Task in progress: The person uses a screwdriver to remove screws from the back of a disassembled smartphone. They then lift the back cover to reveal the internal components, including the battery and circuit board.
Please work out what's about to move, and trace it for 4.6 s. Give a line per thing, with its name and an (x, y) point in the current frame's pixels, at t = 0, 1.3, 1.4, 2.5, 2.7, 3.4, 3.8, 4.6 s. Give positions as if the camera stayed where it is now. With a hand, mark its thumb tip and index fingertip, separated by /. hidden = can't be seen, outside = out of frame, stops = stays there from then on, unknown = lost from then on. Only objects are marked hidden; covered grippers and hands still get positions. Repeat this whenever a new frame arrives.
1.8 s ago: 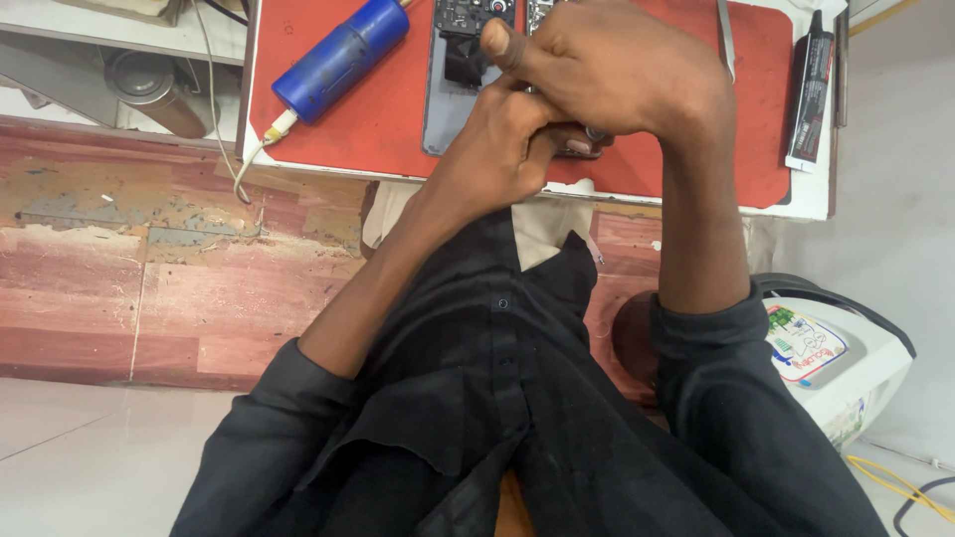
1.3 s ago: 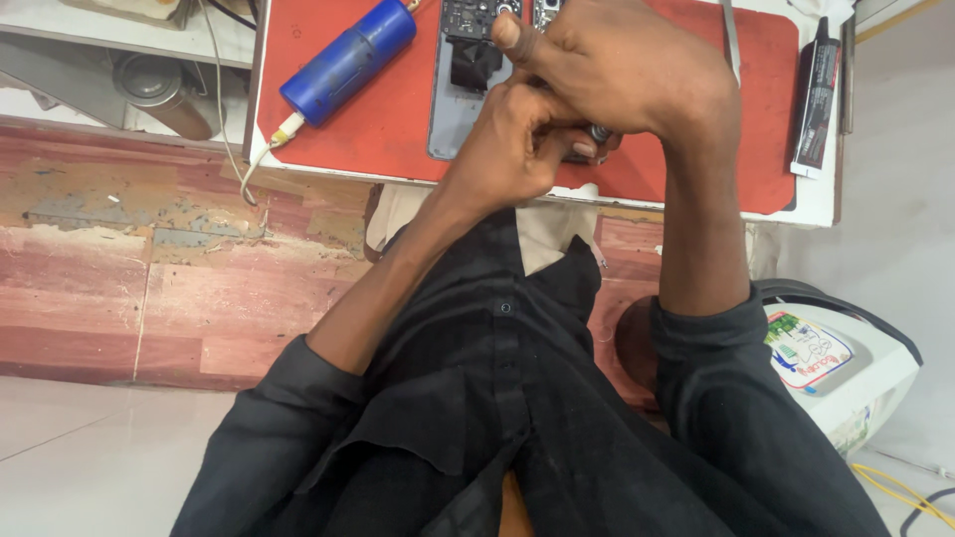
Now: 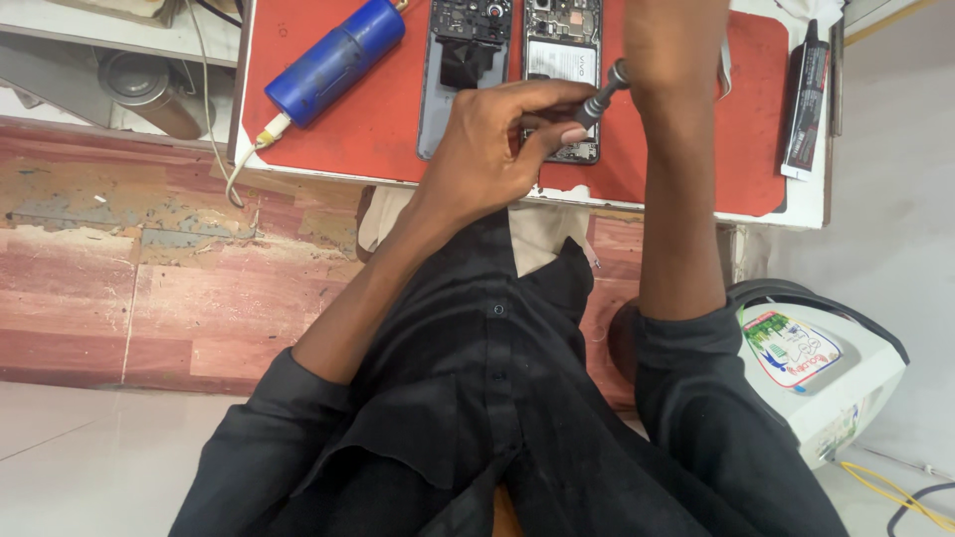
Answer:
gray precision screwdriver: (598, 101) (588, 122) (590, 117) (590, 120) (591, 125) (591, 122) stops
left hand: (580, 131)/(586, 88) (540, 172)/(536, 130) (541, 170)/(536, 129) (540, 180)/(536, 120) (542, 180)/(535, 110) (542, 176)/(539, 129) stops

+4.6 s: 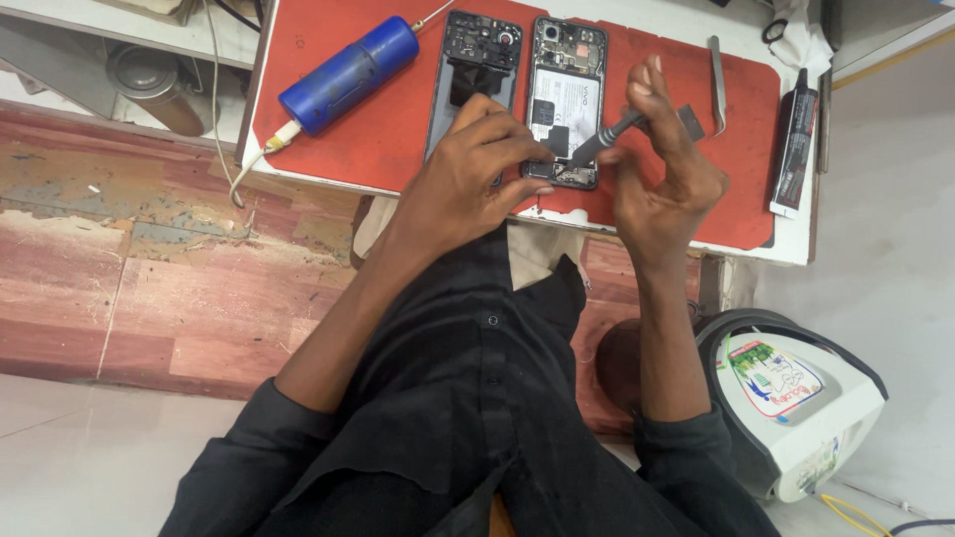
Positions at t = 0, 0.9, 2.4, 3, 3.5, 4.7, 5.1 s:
gray precision screwdriver: (595, 145) (600, 153) (618, 135) (618, 133) (634, 130) (569, 143) (608, 126)
left hand: (548, 194)/(546, 158) (548, 194)/(545, 164) (553, 189)/(553, 167) (559, 198)/(554, 169) (566, 186)/(564, 171) (489, 135)/(486, 119) (541, 161)/(545, 134)
right hand: (624, 148)/(636, 90) (610, 156)/(636, 111) (609, 145)/(676, 73) (605, 144)/(671, 73) (629, 137)/(697, 72) (542, 157)/(582, 102) (581, 139)/(642, 85)

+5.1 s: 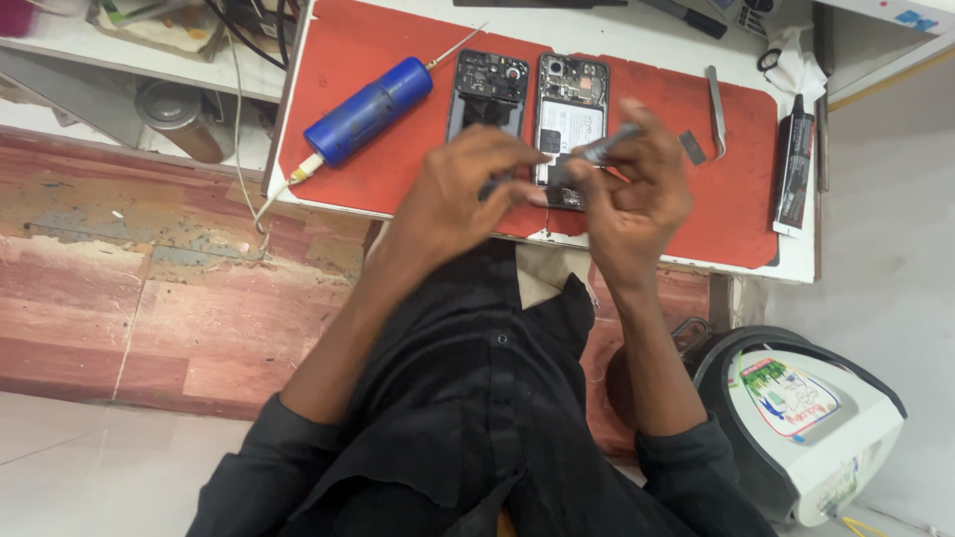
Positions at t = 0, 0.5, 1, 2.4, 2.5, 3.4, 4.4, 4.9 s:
gray precision screwdriver: (600, 149) (629, 157) (621, 165) (598, 155) (597, 153) (563, 176) (566, 167) (563, 168)
left hand: (538, 182)/(541, 157) (559, 207)/(568, 195) (547, 209)/(543, 191) (491, 161)/(499, 146) (496, 162)/(502, 148) (582, 177)/(588, 153) (555, 169)/(577, 134) (548, 171)/(566, 147)
right hand: (575, 161)/(630, 112) (630, 161)/(696, 105) (629, 169)/(699, 114) (599, 155)/(647, 108) (598, 153)/(645, 107) (558, 182)/(582, 138) (583, 179)/(575, 138) (579, 178)/(571, 136)

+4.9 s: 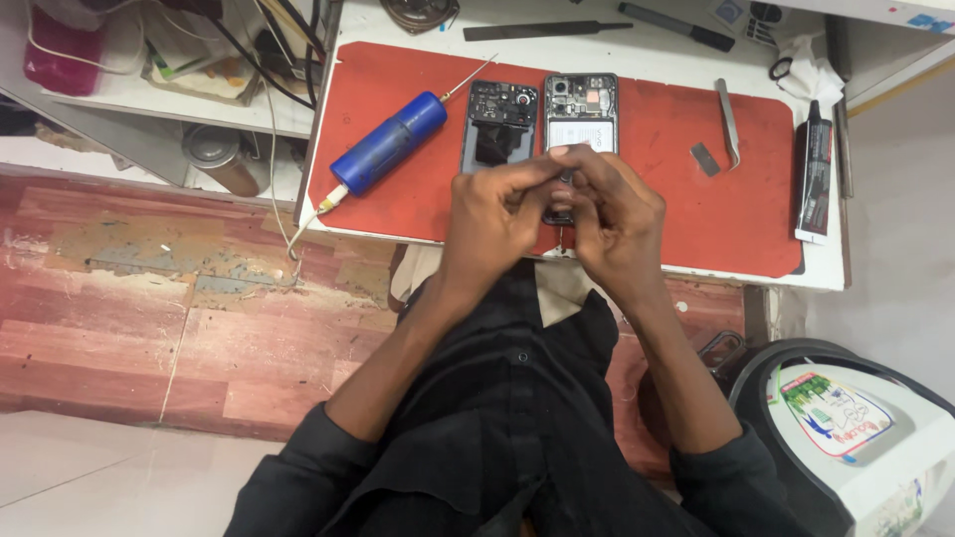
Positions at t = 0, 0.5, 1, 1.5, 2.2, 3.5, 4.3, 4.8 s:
left hand: (552, 186)/(567, 162) (535, 144)/(549, 119) (517, 135)/(527, 123) (519, 141)/(530, 132) (522, 146)/(530, 140) (510, 138)/(513, 129) (510, 140)/(513, 131) (516, 148)/(519, 138)
right hand: (583, 190)/(570, 151) (565, 193)/(572, 148) (566, 185)/(568, 144) (577, 182)/(573, 137) (591, 187)/(582, 127) (560, 181)/(572, 131) (574, 182)/(575, 134) (584, 180)/(576, 133)

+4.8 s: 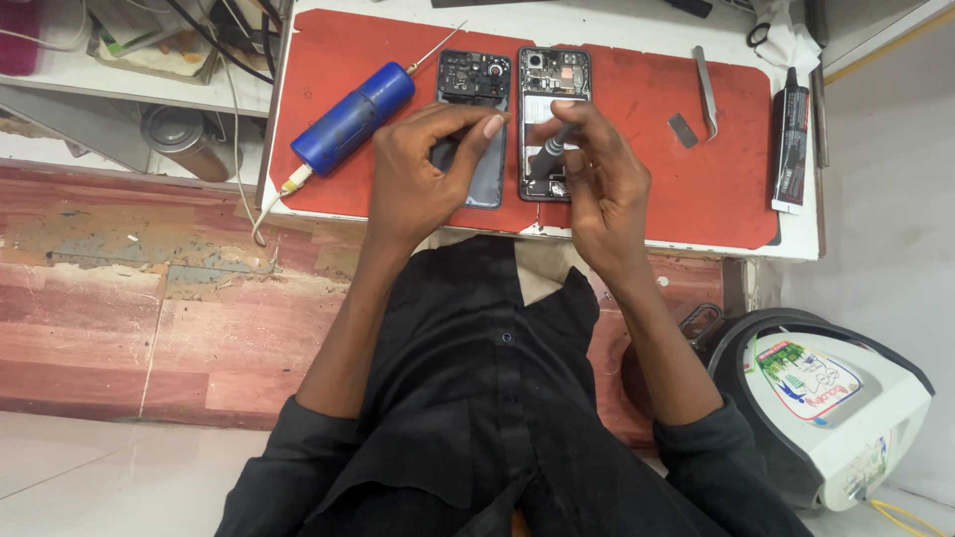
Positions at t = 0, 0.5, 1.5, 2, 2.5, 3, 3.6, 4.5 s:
gray precision screwdriver: (548, 152) (552, 153) (610, 127) (684, 108) (664, 115) (657, 97) hidden hidden
opened smartphone with exposed battery: (555, 122) (555, 122) (555, 122) (555, 122) (555, 122) (555, 122) (554, 117) (634, 135)
left hand: (496, 124)/(499, 113) (524, 221)/(515, 171) (518, 164)/(514, 151) (472, 163)/(461, 153) (476, 160)/(479, 147) (527, 184)/(521, 167) (548, 199)/(545, 171) (551, 234)/(550, 205)
right hand: (568, 157)/(558, 106) (552, 159)/(565, 106) (598, 134)/(684, 71) (677, 111)/(752, 58) (652, 114)/(715, 62) (642, 103)/(659, 59) (587, 57)/(575, 28) (645, 160)/(707, 82)

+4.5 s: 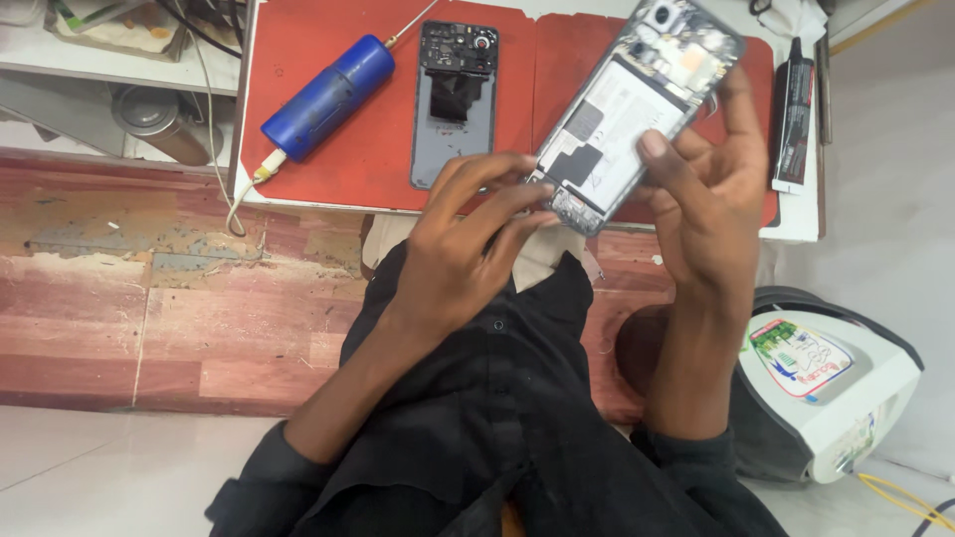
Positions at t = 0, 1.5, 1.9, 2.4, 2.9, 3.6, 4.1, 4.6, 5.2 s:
opened smartphone with exposed battery: (633, 113) (667, 145) (683, 158) (665, 172) (641, 183) (628, 201) (661, 186) (670, 191) (696, 194)
left hand: (544, 223)/(543, 192) (571, 281)/(556, 248) (526, 225)/(518, 167) (566, 231)/(538, 156) (566, 222)/(534, 154) (554, 224)/(536, 215) (546, 227)/(505, 195) (530, 208)/(518, 195) (540, 220)/(517, 186)
right hand: (644, 141)/(712, 53) (673, 176)/(800, 78) (668, 208)/(819, 129) (645, 230)/(786, 180) (619, 233)/(758, 183) (604, 248)/(739, 222) (636, 232)/(772, 212) (642, 241)/(771, 228) (659, 238)/(796, 237)

